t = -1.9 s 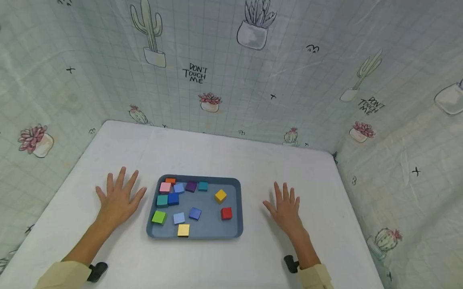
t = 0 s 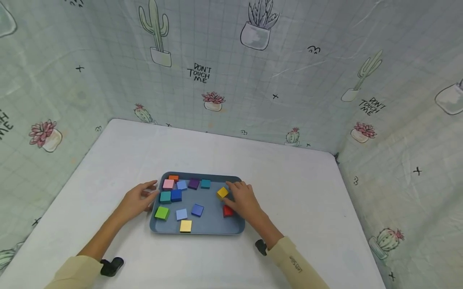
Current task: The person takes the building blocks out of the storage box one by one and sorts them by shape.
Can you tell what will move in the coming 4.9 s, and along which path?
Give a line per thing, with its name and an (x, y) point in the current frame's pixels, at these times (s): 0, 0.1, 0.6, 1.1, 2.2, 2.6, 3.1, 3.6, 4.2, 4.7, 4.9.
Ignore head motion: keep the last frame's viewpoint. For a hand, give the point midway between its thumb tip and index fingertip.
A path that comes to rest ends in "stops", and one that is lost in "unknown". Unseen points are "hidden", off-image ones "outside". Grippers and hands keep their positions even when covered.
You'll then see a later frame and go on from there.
golden yellow cube: (222, 193) (222, 193) (223, 193) (222, 193) (240, 182) (250, 180) (251, 183) stops
right hand: (223, 192) (223, 193) (222, 196) (222, 195) (240, 183) (250, 182) (252, 185) (252, 187) (253, 185) (237, 197) (231, 206)

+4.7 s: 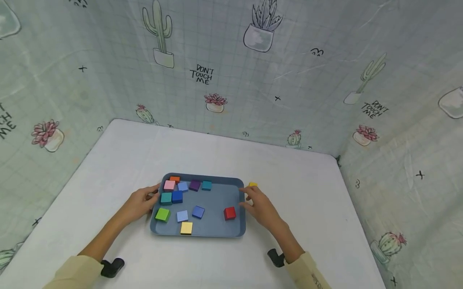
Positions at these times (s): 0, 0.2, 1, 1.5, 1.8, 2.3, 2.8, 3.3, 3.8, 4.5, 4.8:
red cube: (230, 214) (230, 214) (229, 214) (230, 212) (231, 210) (233, 207) (234, 204) (238, 200) (243, 198) (254, 195) (261, 195)
right hand: (239, 199) (232, 208) (231, 216) (231, 214) (232, 212) (235, 209) (237, 206) (240, 202) (245, 200) (257, 197) (262, 196)

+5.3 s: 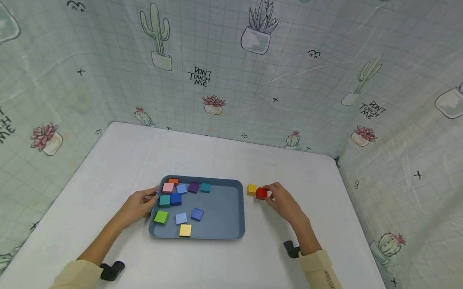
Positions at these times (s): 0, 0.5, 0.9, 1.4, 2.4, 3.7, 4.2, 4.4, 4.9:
right hand: (263, 195) (265, 196) (266, 194) (266, 195) (267, 195) (262, 189) (245, 192) (237, 198) (223, 207)

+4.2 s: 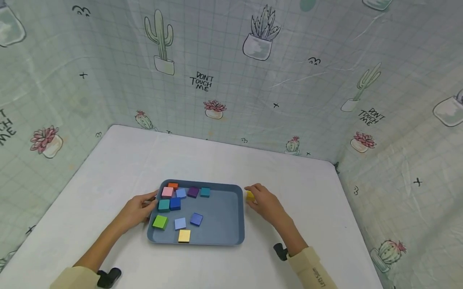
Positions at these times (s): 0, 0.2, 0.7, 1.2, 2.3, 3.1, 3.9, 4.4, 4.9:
pale yellow cube: (184, 236) (184, 236) (184, 236) (184, 236) (184, 236) (184, 237) (187, 236) (191, 234) (196, 231)
right hand: (245, 197) (237, 202) (222, 211) (214, 219) (190, 234) (185, 237) (185, 236) (189, 236) (196, 233)

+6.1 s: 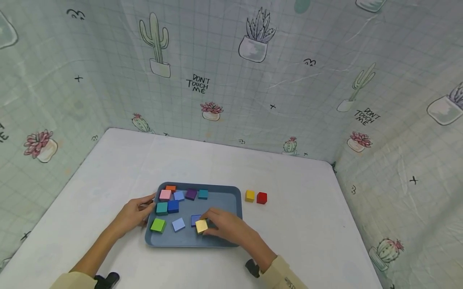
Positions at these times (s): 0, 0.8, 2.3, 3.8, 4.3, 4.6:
pale yellow cube: (202, 226) (209, 220) (229, 211) (244, 203) (249, 201) (251, 200)
right hand: (200, 229) (208, 223) (229, 214) (243, 206) (248, 204) (251, 203)

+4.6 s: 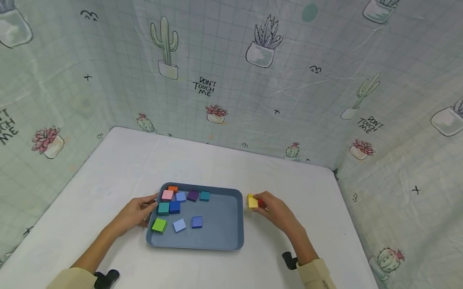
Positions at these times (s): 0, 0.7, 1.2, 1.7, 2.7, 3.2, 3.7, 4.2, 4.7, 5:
pale yellow cube: (253, 203) (261, 199) (265, 196) (272, 194) (275, 203) (275, 203) (275, 203) (274, 202) (274, 202) hidden
right hand: (253, 206) (261, 201) (265, 199) (271, 197) (276, 204) (274, 205) (274, 205) (275, 203) (262, 201) (252, 201)

